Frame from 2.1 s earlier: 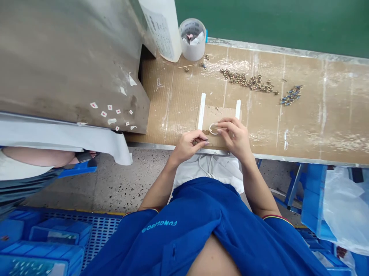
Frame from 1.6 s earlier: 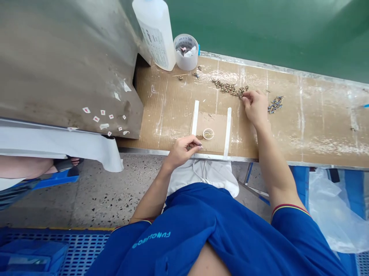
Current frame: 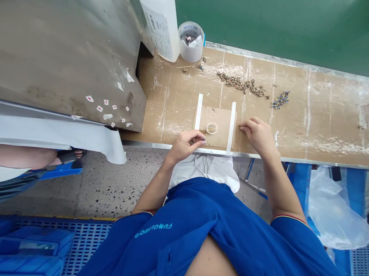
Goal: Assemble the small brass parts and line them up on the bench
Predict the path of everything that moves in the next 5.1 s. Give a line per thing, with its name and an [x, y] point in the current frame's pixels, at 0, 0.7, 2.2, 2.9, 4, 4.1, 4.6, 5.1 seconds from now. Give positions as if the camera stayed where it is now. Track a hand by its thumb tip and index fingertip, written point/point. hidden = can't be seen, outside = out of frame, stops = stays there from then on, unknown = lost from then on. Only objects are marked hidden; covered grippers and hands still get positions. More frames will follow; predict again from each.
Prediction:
small brass pin fitting: [239, 126] [216, 139] [208, 145] [210, 145] [210, 143] stops
right hand: [241, 127]/[237, 129] [215, 139]/[215, 139] [206, 147]/[210, 149] [209, 146]/[213, 149] [210, 144]/[214, 149] stops

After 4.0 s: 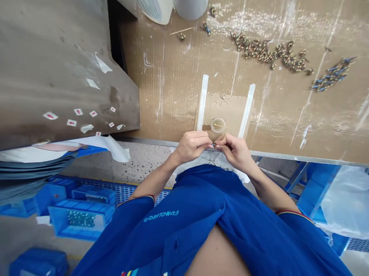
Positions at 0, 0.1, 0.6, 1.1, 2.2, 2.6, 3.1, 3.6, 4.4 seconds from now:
left hand: [214, 144]/[210, 148] [214, 144]/[209, 148] [213, 145]/[210, 147] [215, 146]/[212, 146] [215, 147]/[208, 149] [217, 146]/[211, 147] [218, 141]/[215, 143] [217, 140]/[212, 146] [220, 142]/[216, 143]
right hand: [214, 145]/[218, 151] [214, 144]/[218, 151] [214, 145]/[216, 149] [214, 147]/[217, 148] [213, 146]/[219, 150] [216, 144]/[219, 144] [220, 141]/[220, 142] [219, 141]/[222, 148] [222, 141]/[222, 144]

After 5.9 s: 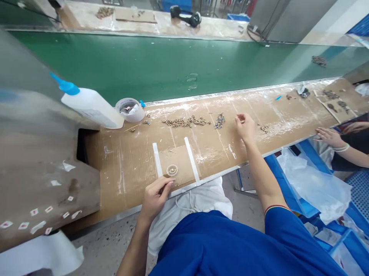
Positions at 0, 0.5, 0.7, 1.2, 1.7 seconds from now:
small handful of brass parts: [264, 129] [262, 119] [258, 125] [212, 137] [194, 120]
right hand: [237, 119]/[237, 116] [257, 118]/[257, 115] [252, 127]/[250, 121] [203, 141]/[207, 127] [187, 119]/[191, 109]

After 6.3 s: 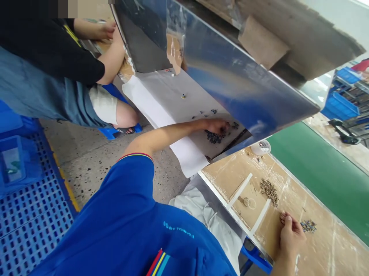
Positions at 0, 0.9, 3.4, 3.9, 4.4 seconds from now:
small brass pin fitting: [283, 215] [288, 220] [286, 216] [287, 216] [261, 207]
small dark blue bead pieces: [222, 130] [210, 120] [213, 146] [250, 199] [250, 207]
left hand: [222, 133]/[226, 134] [215, 125]/[213, 124] [222, 147]/[208, 145] [257, 203]/[247, 199] [254, 212]/[249, 210]
right hand: [285, 211]/[284, 215] [293, 216]/[288, 218] [291, 219]/[283, 216] [292, 219]/[285, 217] [262, 208]/[260, 205]

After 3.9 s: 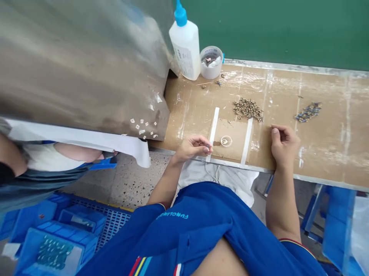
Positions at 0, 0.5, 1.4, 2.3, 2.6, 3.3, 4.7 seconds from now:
small brass pin fitting: [271, 127] [232, 143] [239, 141] [229, 150] [228, 150] [237, 146] [249, 137]
small dark blue bead pieces: [209, 149] [220, 152] stops
left hand: [212, 150]/[209, 148] [224, 155]/[222, 155] stops
right hand: [275, 128]/[271, 129] [233, 144]/[231, 141] [240, 138]/[236, 142] [232, 148]/[229, 152] [230, 149]/[228, 152] [239, 145]/[235, 147] [249, 139]/[247, 138]

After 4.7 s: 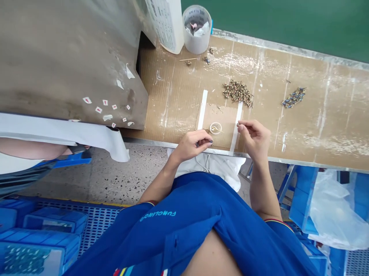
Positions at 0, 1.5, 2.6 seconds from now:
small brass pin fitting: [238, 124] [215, 145] [217, 143]
right hand: [239, 126]/[237, 125] [213, 145]/[216, 147] [217, 144]/[217, 144]

